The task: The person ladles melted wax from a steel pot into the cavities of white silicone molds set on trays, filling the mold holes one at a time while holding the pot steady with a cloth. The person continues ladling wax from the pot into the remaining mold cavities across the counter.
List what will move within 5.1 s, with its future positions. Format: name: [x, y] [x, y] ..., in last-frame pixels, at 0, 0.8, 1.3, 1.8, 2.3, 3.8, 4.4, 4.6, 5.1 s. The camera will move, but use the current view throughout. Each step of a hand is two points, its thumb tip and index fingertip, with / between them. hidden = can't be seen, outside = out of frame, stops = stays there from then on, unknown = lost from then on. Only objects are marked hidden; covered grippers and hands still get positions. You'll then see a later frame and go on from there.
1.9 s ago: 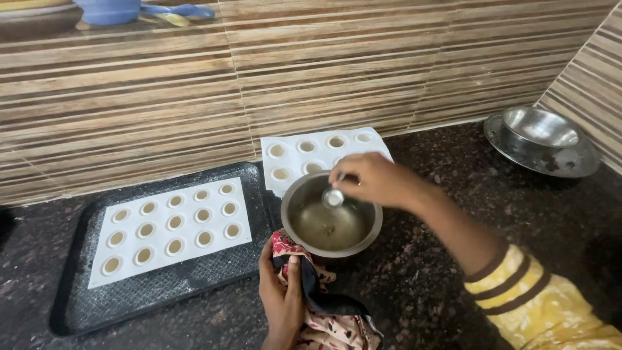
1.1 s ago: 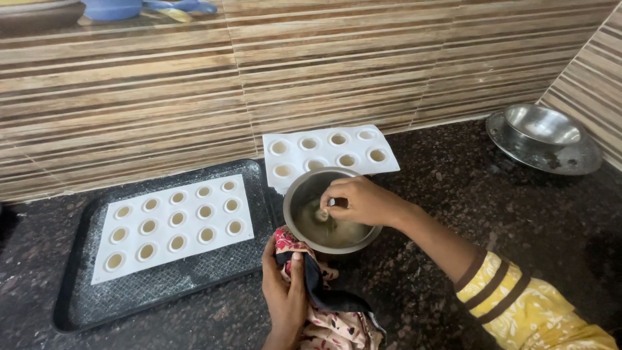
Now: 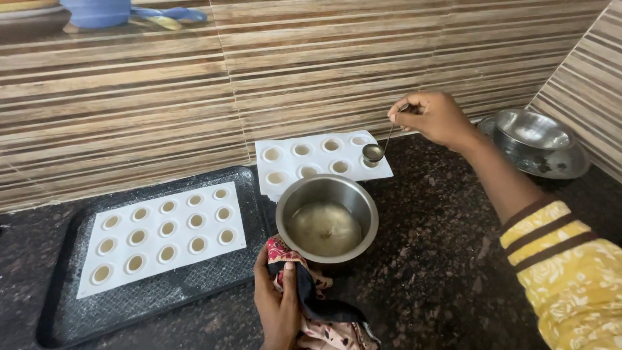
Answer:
small steel ladle: [374, 153] [372, 152] [360, 148] [377, 143] [327, 207] [327, 214] stops
right hand: [393, 119]/[392, 116] [365, 138]/[363, 131] [355, 151]/[351, 147] [411, 114]/[410, 109] [352, 194]/[348, 186] [388, 164]/[384, 171] [392, 174]/[392, 178] [381, 193]/[380, 192] [353, 254]/[350, 242]

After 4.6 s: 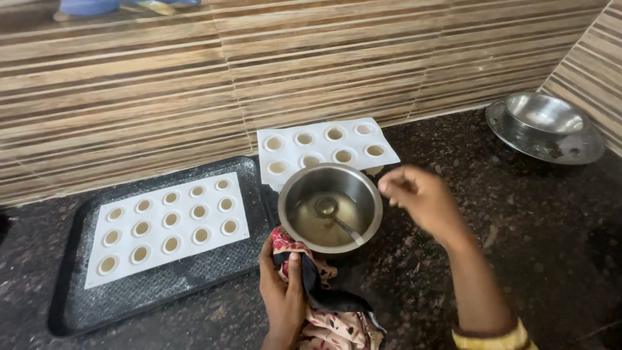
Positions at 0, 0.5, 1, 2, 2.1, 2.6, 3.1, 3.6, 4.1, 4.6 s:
small steel ladle: [328, 208] [328, 209] [327, 210] [317, 199] [316, 199] [314, 199] [317, 198] [322, 194] [341, 158] [364, 123]
pink and black patterned cloth: [319, 295] [320, 294] [320, 297] [312, 286] [312, 284] [312, 281] [315, 280] [317, 280] [314, 281] [303, 275]
right hand: [384, 187]/[384, 186] [356, 251]/[353, 238] [362, 251]/[356, 233] [332, 187]/[334, 176] [327, 184]/[330, 171] [320, 184]/[323, 175] [323, 182]/[326, 175] [340, 161]/[338, 156] [365, 110]/[365, 112] [378, 80]/[382, 81]

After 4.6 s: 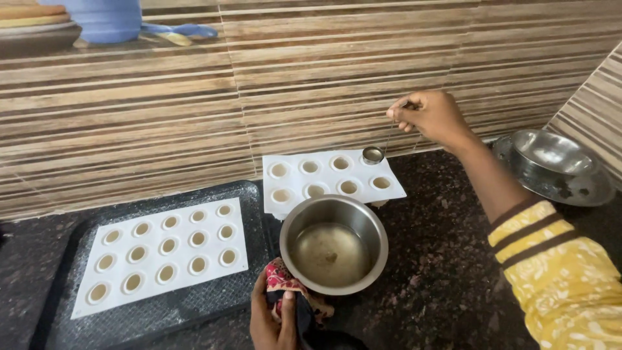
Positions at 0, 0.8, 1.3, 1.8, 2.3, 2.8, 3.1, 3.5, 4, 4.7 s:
small steel ladle: [374, 155] [379, 149] [370, 153] [369, 155] [340, 208] [323, 230] [325, 231] [316, 253] [337, 231] [369, 157]
pink and black patterned cloth: [302, 309] [299, 308] [298, 308] [301, 312] [305, 316] [309, 322] [312, 323] [312, 323] [309, 321] [302, 310]
right hand: [390, 115]/[394, 115] [370, 140]/[374, 135] [360, 181]/[358, 171] [369, 167]/[369, 161] [384, 170]/[379, 166] [332, 239]/[330, 228] [340, 239]/[336, 227] [338, 246]/[336, 237] [364, 196]/[361, 194] [395, 112]/[393, 112]

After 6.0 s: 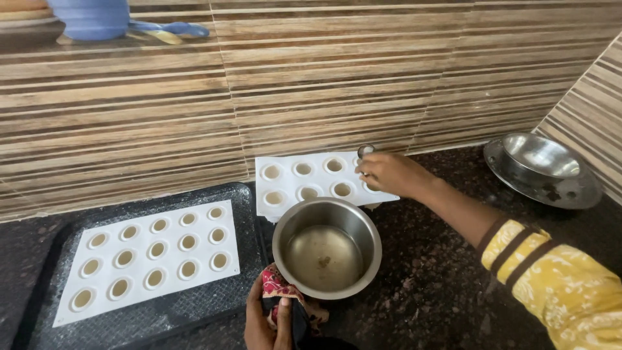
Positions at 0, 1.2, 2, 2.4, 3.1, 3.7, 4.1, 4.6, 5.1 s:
small steel ladle: [366, 153] [314, 230] [309, 249] [314, 256] [362, 171] [366, 155] [363, 156] [360, 156] [358, 160]
pink and black patterned cloth: [296, 311] [307, 325] [308, 330] [308, 328] [303, 319] [293, 313] stops
left hand: [280, 297]/[261, 276] [283, 286]/[264, 266] [284, 285]/[265, 265] [284, 285]/[266, 265] [283, 289]/[266, 268] [276, 296]/[258, 276] [276, 295]/[259, 275] stops
right hand: [361, 180]/[358, 172] [333, 241]/[327, 230] [331, 254]/[325, 243] [341, 226]/[337, 219] [389, 124]/[386, 124] [372, 127]/[373, 124] [361, 138]/[361, 135] [350, 178]/[348, 171] [392, 139]/[390, 135]

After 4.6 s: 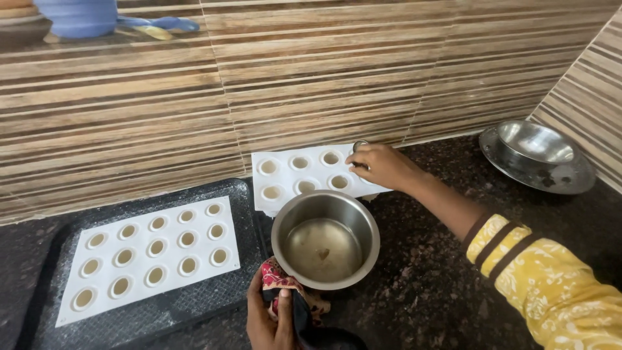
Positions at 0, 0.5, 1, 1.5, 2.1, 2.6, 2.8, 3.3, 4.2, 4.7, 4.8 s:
small steel ladle: [360, 148] [358, 152] [326, 223] [314, 245] [330, 227] [368, 151] [368, 148] [369, 143] [361, 150] [362, 148] [367, 140]
pink and black patterned cloth: [298, 308] [299, 308] [303, 315] [308, 316] [303, 309] [297, 300] stops
right hand: [350, 171]/[348, 163] [392, 130]/[390, 126] [332, 226]/[327, 215] [326, 261]/[322, 251] [359, 188]/[354, 187] [385, 112]/[384, 112] [376, 116]/[376, 115] [362, 129]/[363, 125] [366, 190]/[361, 184] [377, 160]/[375, 154] [389, 144]/[386, 137]

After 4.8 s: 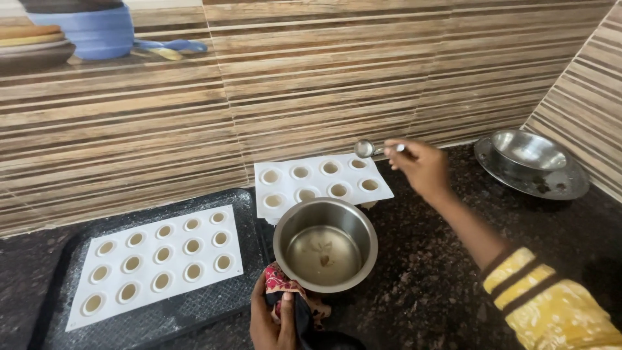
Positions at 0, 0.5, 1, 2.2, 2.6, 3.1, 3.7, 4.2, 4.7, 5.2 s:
small steel ladle: [365, 149] [320, 229] [314, 227] [315, 265] [322, 252] [360, 193] [365, 152] [364, 153] [360, 154] [360, 158]
pink and black patterned cloth: [299, 310] [308, 323] [311, 324] [313, 328] [311, 324] [304, 312] [299, 310] stops
right hand: [387, 153]/[385, 146] [340, 232]/[334, 222] [335, 241]/[327, 230] [337, 263]/[331, 255] [344, 225]/[340, 218] [383, 144]/[379, 142] [374, 119]/[372, 118] [361, 138]/[359, 133] [352, 160]/[351, 154] [366, 160]/[364, 155]

